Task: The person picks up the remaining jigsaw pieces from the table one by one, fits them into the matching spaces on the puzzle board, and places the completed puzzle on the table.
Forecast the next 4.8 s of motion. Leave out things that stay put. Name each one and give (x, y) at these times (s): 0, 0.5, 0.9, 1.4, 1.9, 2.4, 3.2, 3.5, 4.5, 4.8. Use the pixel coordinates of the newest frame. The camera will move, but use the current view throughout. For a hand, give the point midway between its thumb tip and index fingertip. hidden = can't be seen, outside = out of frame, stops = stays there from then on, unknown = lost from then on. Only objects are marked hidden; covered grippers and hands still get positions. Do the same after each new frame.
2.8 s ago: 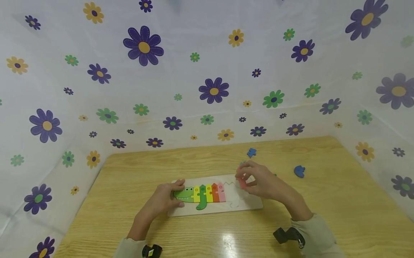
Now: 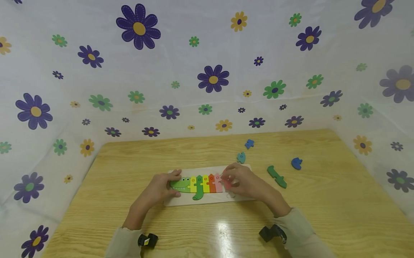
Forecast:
right hand: (225, 184) (224, 184) (223, 184) (223, 185) (223, 186) (224, 186) (229, 176) (233, 171) (265, 170) (270, 174)

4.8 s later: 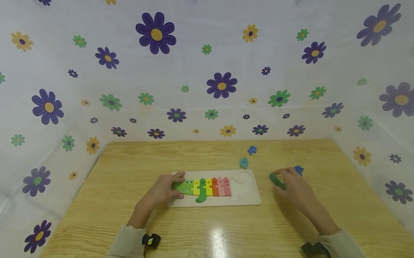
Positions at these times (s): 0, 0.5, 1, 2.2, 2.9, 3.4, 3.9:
dark green leg puzzle piece: (278, 181) (278, 181) (281, 181) (277, 182) (280, 176) (282, 170) (287, 164)
right hand: (273, 179) (276, 183) (282, 180) (271, 181) (273, 176) (276, 169) (280, 164)

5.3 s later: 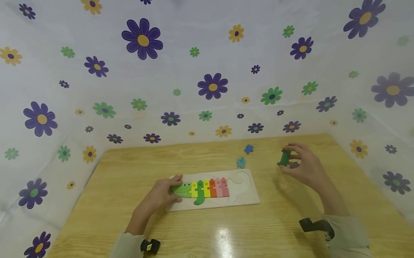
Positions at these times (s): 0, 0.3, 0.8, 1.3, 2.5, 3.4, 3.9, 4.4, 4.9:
dark green leg puzzle piece: (285, 158) (285, 156) (283, 157) (280, 155) (272, 158) (264, 162) (260, 163) (255, 165) (252, 167)
right hand: (281, 157) (280, 157) (278, 157) (277, 158) (269, 162) (262, 166) (259, 167) (254, 169) (250, 171)

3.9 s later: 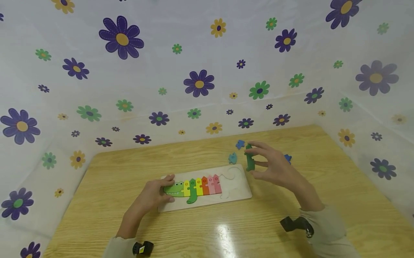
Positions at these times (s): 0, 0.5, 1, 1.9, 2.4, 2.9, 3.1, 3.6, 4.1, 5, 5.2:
dark green leg puzzle piece: (250, 158) (245, 161) (242, 164) (236, 170) (234, 172) (232, 174) (231, 176) (229, 181) (226, 185) stops
right hand: (249, 163) (244, 165) (240, 167) (235, 174) (233, 175) (230, 177) (228, 179) (227, 184) (224, 187) (220, 189) (220, 189)

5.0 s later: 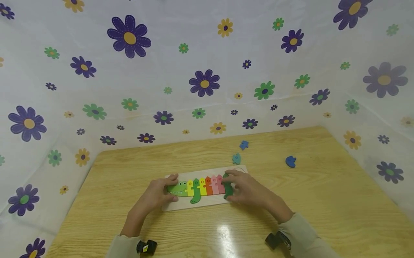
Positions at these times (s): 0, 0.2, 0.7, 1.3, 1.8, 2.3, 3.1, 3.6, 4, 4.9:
small blue puzzle piece: (244, 145) (244, 145) (244, 145) (244, 145) (244, 145) (244, 145) (244, 148) (244, 148) (249, 151) (260, 156)
right hand: (225, 189) (224, 189) (224, 189) (224, 189) (223, 181) (230, 165) (243, 151) (244, 149) (248, 152) (256, 157)

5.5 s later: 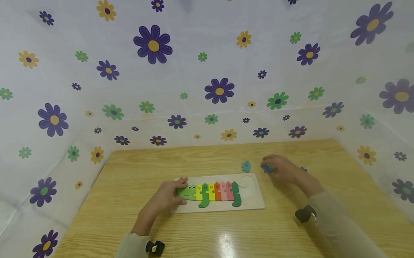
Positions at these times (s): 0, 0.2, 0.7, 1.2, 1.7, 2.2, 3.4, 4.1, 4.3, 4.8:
small blue puzzle piece: (268, 168) (267, 170) (268, 169) (268, 169) (272, 166) (273, 164) (278, 161) (277, 164) (278, 166) (277, 169)
right hand: (265, 168) (266, 169) (265, 170) (266, 169) (269, 165) (271, 165) (276, 164) (275, 167) (276, 169) (274, 172)

